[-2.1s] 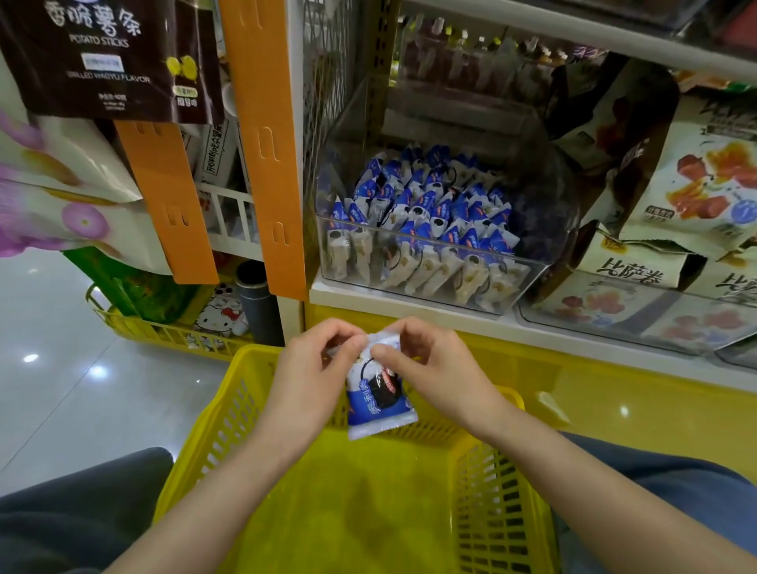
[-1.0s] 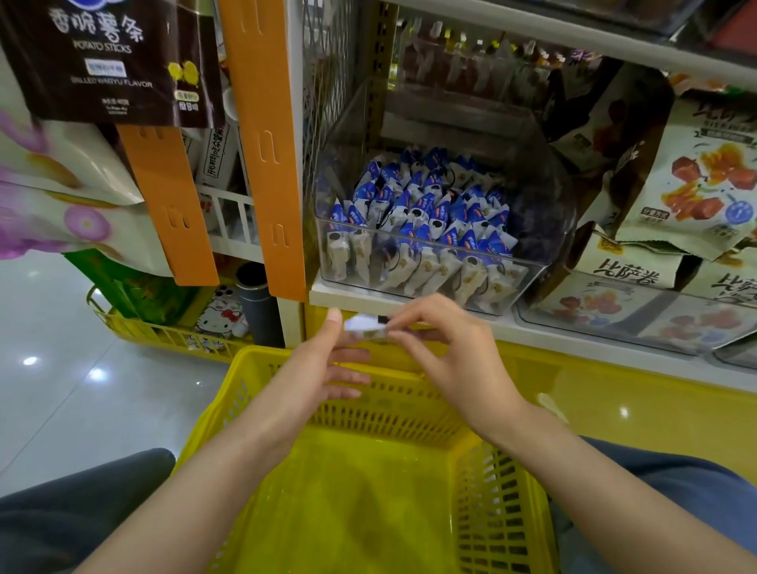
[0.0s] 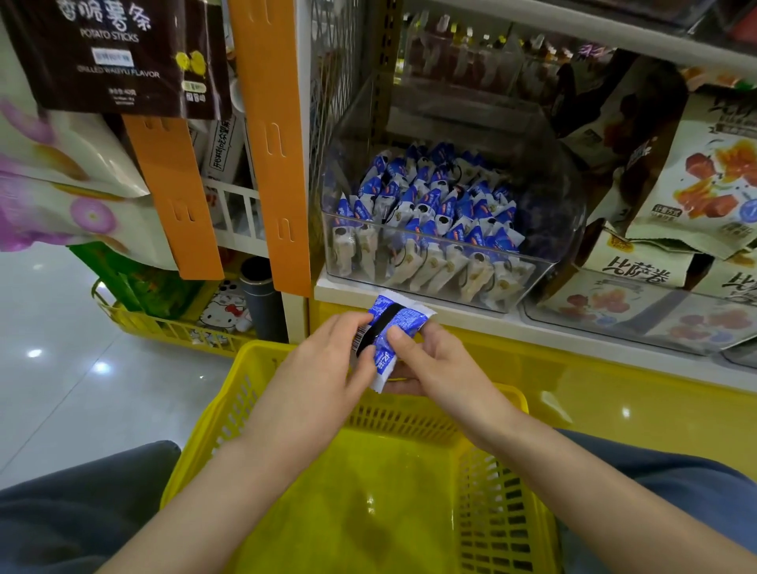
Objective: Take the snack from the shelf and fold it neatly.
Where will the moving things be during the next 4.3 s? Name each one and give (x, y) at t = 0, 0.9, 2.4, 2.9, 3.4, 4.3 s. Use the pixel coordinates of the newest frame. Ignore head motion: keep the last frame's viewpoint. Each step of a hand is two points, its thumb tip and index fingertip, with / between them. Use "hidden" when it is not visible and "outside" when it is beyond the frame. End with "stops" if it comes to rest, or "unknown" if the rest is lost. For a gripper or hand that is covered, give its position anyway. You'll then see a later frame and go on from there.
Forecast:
blue and white cookie packet: (389, 337) (371, 350) (333, 294) (324, 289) (337, 272) (374, 252)
blue and white cookie packet: (407, 254) (407, 254) (412, 248) (408, 214) (397, 292) (331, 282)
left hand: (378, 341)/(381, 308) (353, 323)/(354, 337) (342, 288)/(340, 268) (334, 284)/(328, 266) (328, 263)/(337, 254) (307, 262)/(327, 271)
right hand: (384, 331)/(373, 328) (359, 361)/(368, 342) (398, 211)/(408, 219) (402, 190)/(408, 189) (378, 261)/(376, 268) (401, 251)/(401, 236)

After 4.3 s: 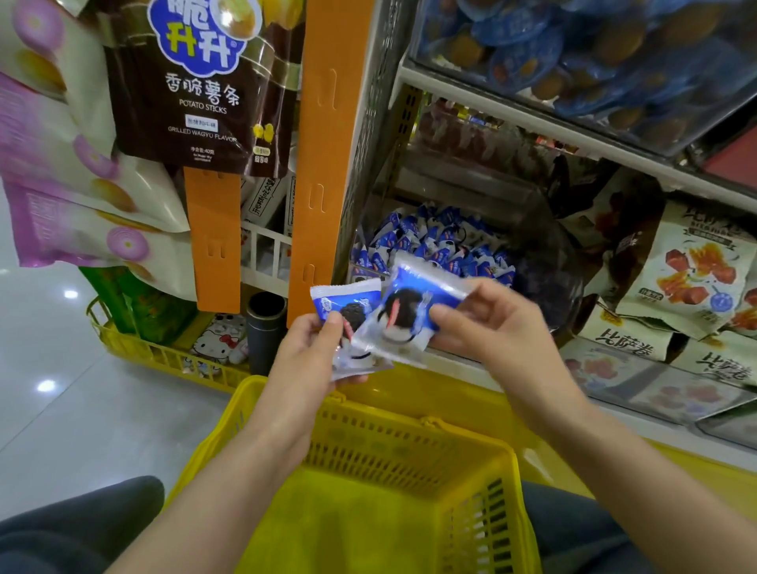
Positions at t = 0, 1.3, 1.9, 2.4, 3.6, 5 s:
blue and white cookie packet: (408, 310) (403, 292) stops
blue and white cookie packet: (350, 328) (370, 355) (385, 414) (389, 408) (379, 432) (406, 362)
left hand: (338, 311)/(352, 319) (356, 332)/(364, 334) (386, 368)/(388, 379) (395, 371)/(400, 374) (390, 381)/(393, 398) (410, 387)/(403, 353)
right hand: (431, 311)/(431, 297) (416, 277)/(409, 276) (396, 380)/(397, 379) (409, 374)/(411, 378) (391, 396)/(395, 396) (409, 369)/(411, 361)

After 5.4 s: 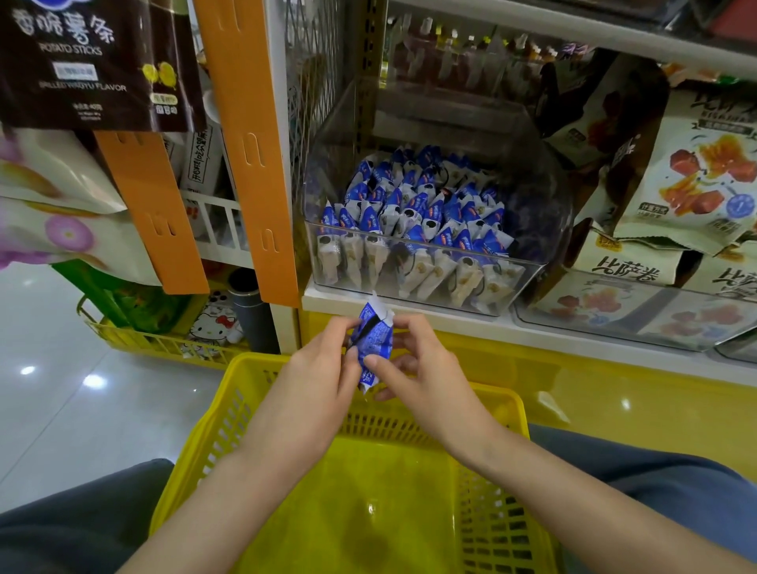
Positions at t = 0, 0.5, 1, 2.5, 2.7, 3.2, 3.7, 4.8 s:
blue and white cookie packet: (373, 343) (364, 366) (376, 340) (348, 288) (343, 289) (346, 277) (352, 315) (421, 222)
blue and white cookie packet: (415, 264) (415, 264) (415, 264) (415, 264) (412, 256) (400, 254) (368, 338) (314, 309)
left hand: (361, 341)/(370, 316) (359, 340)/(355, 340) (356, 339)/(392, 329) (332, 271)/(333, 271) (325, 271)/(324, 270) (314, 264)/(334, 278) (337, 297)/(358, 306) (303, 283)/(302, 285)
right hand: (362, 356)/(375, 325) (355, 373)/(361, 344) (386, 326)/(377, 306) (401, 232)/(429, 242) (405, 230)/(419, 236) (419, 213)/(422, 212) (389, 294)/(386, 301) (400, 205)/(424, 202)

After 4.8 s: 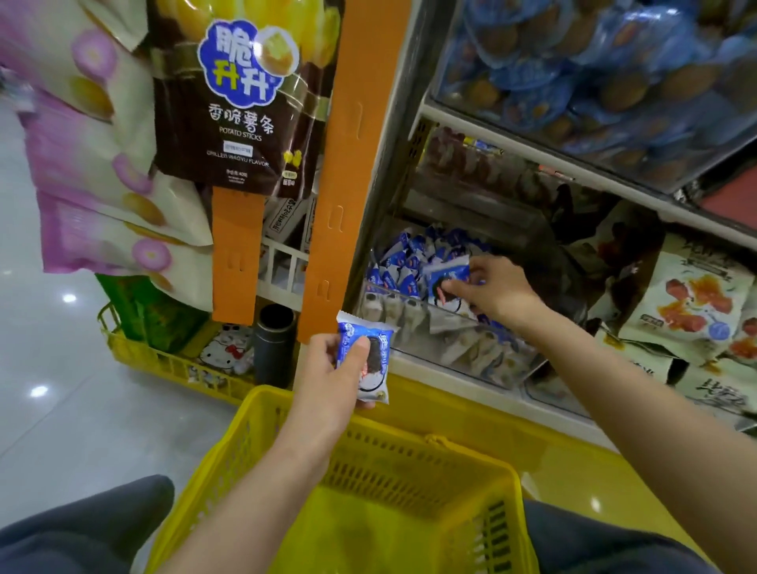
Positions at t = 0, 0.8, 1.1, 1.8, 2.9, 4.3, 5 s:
blue and white cookie packet: (450, 293) (432, 321) stops
blue and white cookie packet: (364, 359) (373, 358) (380, 367) (380, 448) (388, 426) (403, 381) (404, 399)
left hand: (361, 334)/(357, 336) (369, 331)/(368, 335) (376, 342)/(376, 344) (386, 396)/(386, 414) (378, 381)/(388, 395) (386, 374)/(404, 365) (391, 392)/(400, 376)
right hand: (441, 279)/(459, 278) (424, 283)/(431, 290) (420, 313)/(419, 301) (382, 422)/(389, 418) (386, 410)/(387, 397) (415, 386)/(397, 378) (394, 407)/(406, 375)

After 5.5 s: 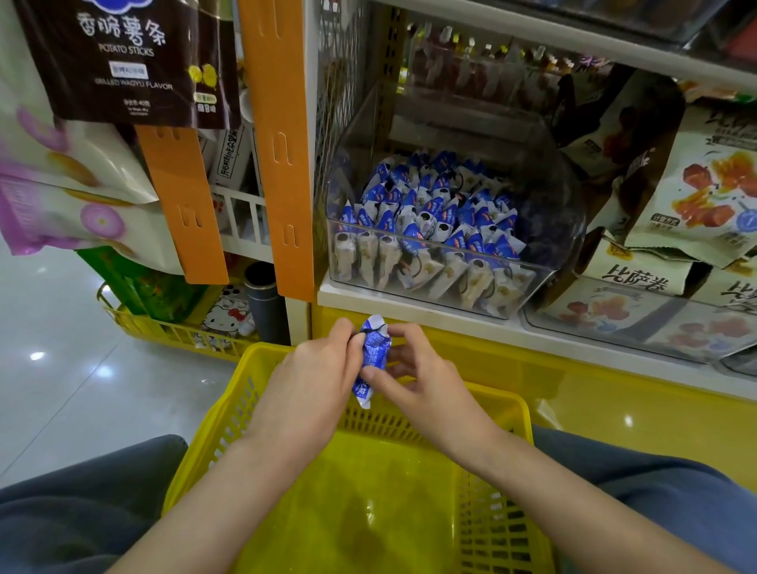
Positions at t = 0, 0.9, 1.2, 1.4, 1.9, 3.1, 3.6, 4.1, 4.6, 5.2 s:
blue and white cookie packet: (371, 360) (405, 346) (380, 308) (375, 293) (373, 283) (392, 284) (457, 230) (444, 248) stops
blue and white cookie packet: (450, 269) (450, 269) (450, 269) (450, 269) (460, 238) (361, 318) (364, 314) (359, 311) (358, 310) (365, 310)
left hand: (364, 331)/(355, 345) (414, 341)/(413, 317) (392, 307)/(382, 281) (387, 289)/(372, 264) (371, 268)/(366, 256) (384, 270)/(382, 277) (360, 286)/(362, 279) (361, 283)/(355, 284) (359, 281)/(355, 278) (359, 284)/(357, 275)
right hand: (355, 368)/(370, 333) (416, 283)/(422, 320) (451, 210)/(441, 216) (458, 211)/(453, 209) (461, 192)/(459, 200) (396, 267)/(400, 276) (451, 213)/(464, 211) (434, 240)/(456, 243) (432, 245)/(424, 234) (401, 246)/(394, 235)

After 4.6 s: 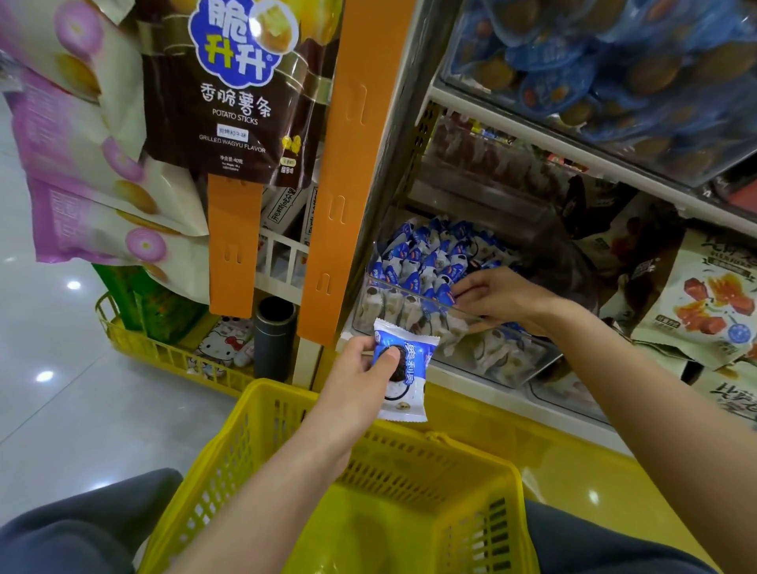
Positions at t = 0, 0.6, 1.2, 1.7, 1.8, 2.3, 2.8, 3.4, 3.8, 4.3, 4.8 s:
blue and white cookie packet: (457, 317) (464, 318) (475, 318) stops
blue and white cookie packet: (401, 372) (406, 372) (410, 425) (428, 383) (424, 376) (412, 413) (413, 439) (419, 384) (425, 382) (434, 389) (432, 397)
left hand: (394, 340)/(393, 337) (393, 342)/(391, 333) (401, 371)/(399, 389) (414, 393)/(399, 368) (402, 377)/(394, 358) (395, 371)/(405, 380) (401, 383)/(409, 394) (383, 352)/(408, 374) (391, 369)/(407, 354) (412, 392)/(415, 367) (412, 390)/(412, 372)
right hand: (453, 309)/(445, 297) (440, 313)/(435, 303) (403, 389)/(412, 394) (442, 365)/(444, 374) (439, 372)/(437, 373) (398, 401)/(403, 379) (408, 395)/(408, 399) (418, 401)/(416, 397) (422, 380)/(416, 366) (416, 389)/(413, 369) (412, 391)/(413, 372)

